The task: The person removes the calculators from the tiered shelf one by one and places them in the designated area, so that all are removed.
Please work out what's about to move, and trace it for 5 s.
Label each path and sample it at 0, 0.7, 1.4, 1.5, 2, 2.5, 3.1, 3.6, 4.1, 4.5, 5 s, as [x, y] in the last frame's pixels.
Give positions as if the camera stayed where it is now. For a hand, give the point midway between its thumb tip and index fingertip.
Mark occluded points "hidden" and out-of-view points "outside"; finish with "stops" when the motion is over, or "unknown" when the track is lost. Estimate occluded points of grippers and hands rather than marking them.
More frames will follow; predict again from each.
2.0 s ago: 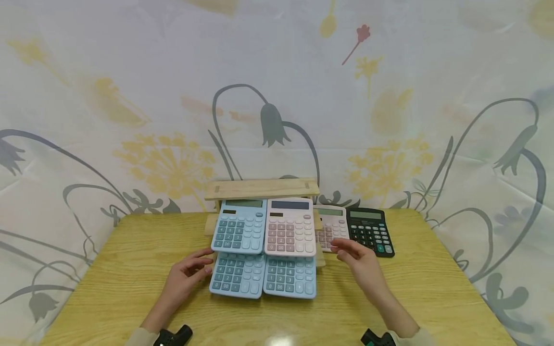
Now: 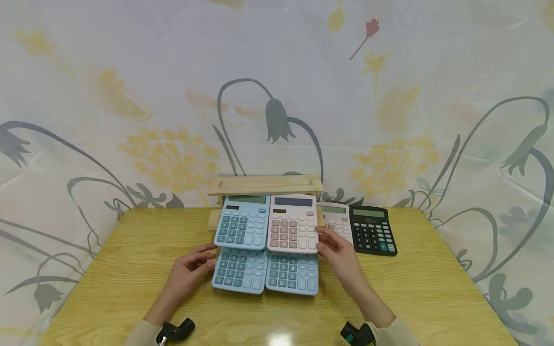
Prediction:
pink calculator: [293, 224] [293, 224] [296, 224] [296, 225] [301, 226] [307, 226] [316, 225] [328, 224] [341, 222] [356, 219] [376, 219]
right hand: [318, 235] [317, 233] [320, 234] [320, 233] [325, 236] [332, 237] [340, 236] [351, 235] [365, 233] [379, 231] [397, 230]

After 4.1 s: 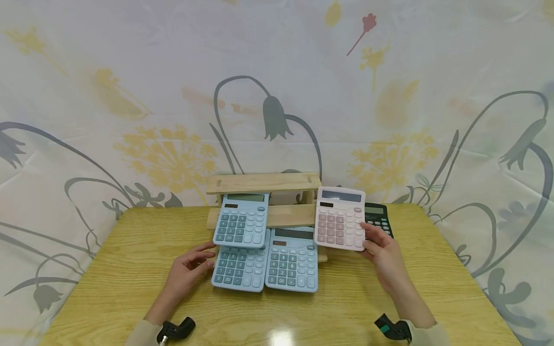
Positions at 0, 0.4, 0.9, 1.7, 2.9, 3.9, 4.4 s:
pink calculator: [340, 219] [355, 216] [375, 216] [399, 217] [421, 220] [420, 227] [418, 229]
right hand: [364, 230] [379, 228] [396, 227] [419, 229] [444, 231] [448, 236] [448, 236]

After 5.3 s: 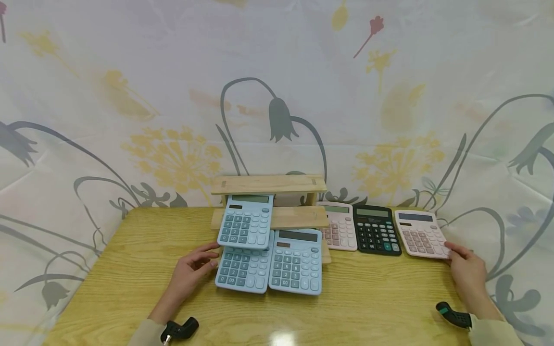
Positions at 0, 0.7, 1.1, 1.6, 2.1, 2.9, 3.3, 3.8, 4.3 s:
right hand: [452, 246] [447, 246] [446, 247] [445, 247] [446, 247] [450, 245] [435, 236] [400, 229] [367, 229]

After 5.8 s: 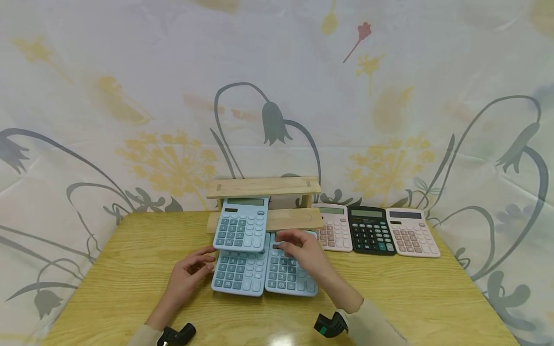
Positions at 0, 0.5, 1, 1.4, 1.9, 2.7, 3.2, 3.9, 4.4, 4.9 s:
light blue calculator: [241, 225] [241, 225] [241, 225] [241, 225] [241, 225] [246, 226] [249, 228] [255, 230] [267, 228] [291, 225]
right hand: [281, 238] [267, 239] [262, 238] [259, 239] [260, 237] [268, 239] [271, 242] [278, 245] [291, 244] [315, 242]

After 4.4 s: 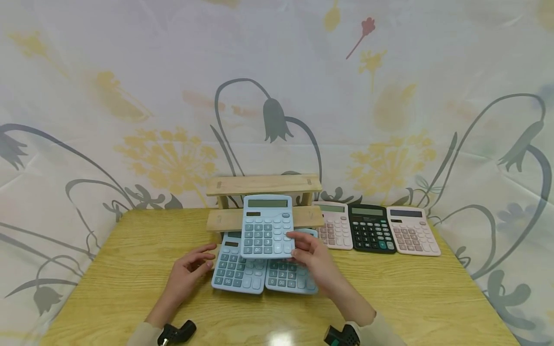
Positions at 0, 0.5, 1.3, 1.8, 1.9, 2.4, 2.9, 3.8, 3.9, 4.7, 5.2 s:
light blue calculator: [267, 226] [291, 224] [327, 228] [343, 228] [346, 228] [355, 233] [356, 241] [353, 254] [352, 255] [346, 261] [344, 264]
right hand: [291, 242] [315, 240] [351, 244] [365, 244] [368, 244] [377, 249] [378, 255] [376, 269] [375, 270] [369, 275] [366, 276]

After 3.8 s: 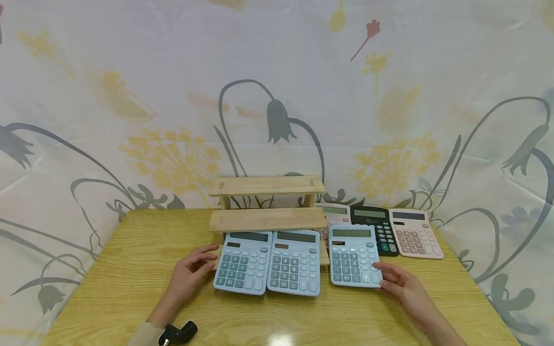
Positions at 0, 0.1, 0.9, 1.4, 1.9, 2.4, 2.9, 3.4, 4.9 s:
light blue calculator: [355, 256] [354, 257] [348, 263] [346, 265] stops
right hand: [378, 271] [377, 272] [371, 277] [368, 278] stops

